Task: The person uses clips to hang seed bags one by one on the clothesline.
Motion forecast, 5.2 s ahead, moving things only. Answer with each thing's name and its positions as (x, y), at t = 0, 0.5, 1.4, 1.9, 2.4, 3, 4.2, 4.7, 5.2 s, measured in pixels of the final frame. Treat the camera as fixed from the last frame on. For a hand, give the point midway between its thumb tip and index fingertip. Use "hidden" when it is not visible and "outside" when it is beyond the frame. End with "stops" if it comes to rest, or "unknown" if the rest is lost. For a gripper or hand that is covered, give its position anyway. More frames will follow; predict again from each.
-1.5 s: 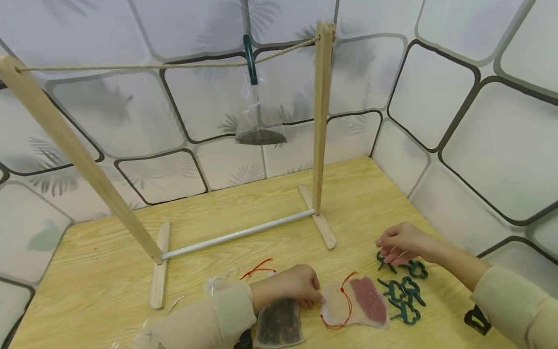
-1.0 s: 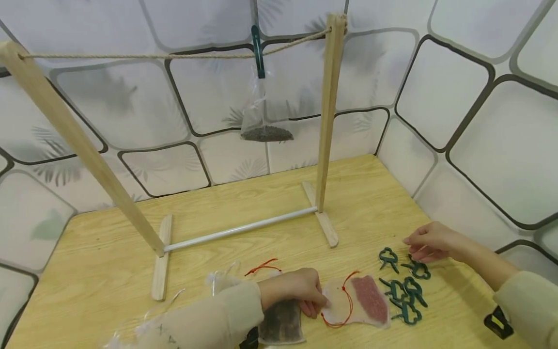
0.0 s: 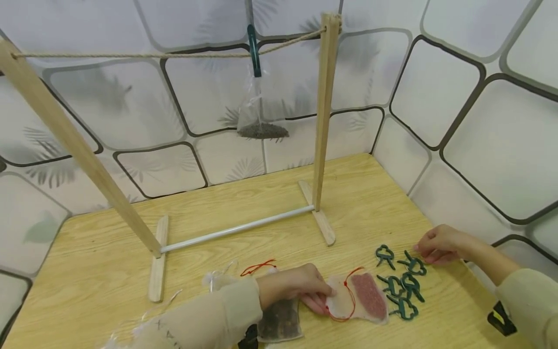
mesh bag of pink seeds: (360, 297) (359, 297) (356, 296) (354, 297) (354, 296) (353, 293) (354, 293) (353, 291) (329, 272)
green plastic clip: (414, 265) (414, 266) (413, 269) (412, 265) (416, 261) (412, 252) (410, 249) (412, 243) (405, 232)
left hand: (331, 296) (335, 297) (331, 289) (331, 290) (331, 289) (328, 286) (329, 286) (331, 283) (326, 256)
right hand: (416, 251) (407, 258) (402, 260) (405, 254) (406, 252) (402, 249) (405, 239) (408, 233) (401, 221)

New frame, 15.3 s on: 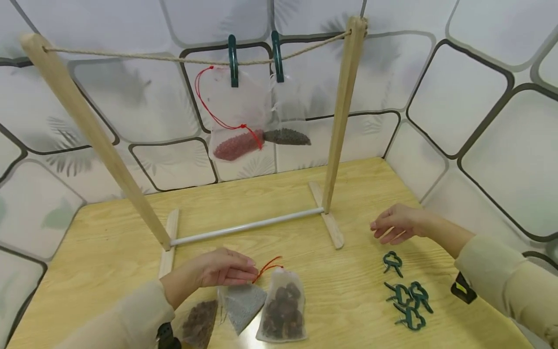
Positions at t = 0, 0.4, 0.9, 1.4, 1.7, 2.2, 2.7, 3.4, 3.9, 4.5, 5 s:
green plastic clip: (392, 262) (392, 262) (392, 262) (392, 261) (393, 262) (371, 254) (372, 253) (379, 252) (379, 251) (377, 247) (372, 251)
left hand: (254, 263) (259, 273) (270, 274) (279, 278) (281, 278) (278, 277) (276, 277) (278, 277) (283, 276) (286, 279) (287, 279)
right hand: (370, 226) (381, 239) (391, 248) (393, 254) (396, 260) (379, 252) (380, 257) (384, 242) (381, 247) (374, 243) (368, 243)

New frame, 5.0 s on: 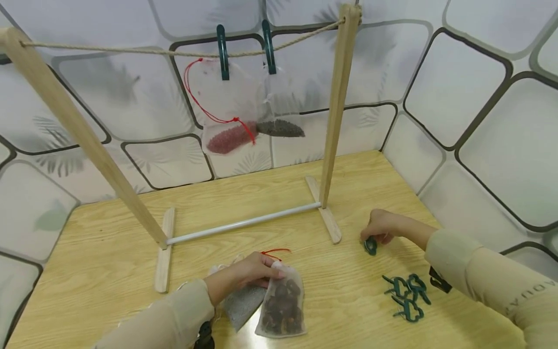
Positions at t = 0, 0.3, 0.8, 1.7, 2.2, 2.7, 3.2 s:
mesh bag of large brown seeds: (282, 302) (282, 302) (282, 302) (273, 253) (249, 230) (201, 202) hidden
green plastic clip: (370, 245) (369, 244) (368, 227) (344, 203) (329, 179) (284, 162) hidden
left hand: (285, 275) (285, 275) (285, 275) (273, 235) (243, 210) (191, 171) unknown
right hand: (366, 237) (364, 236) (362, 219) (344, 192) (327, 167) (283, 138) unknown

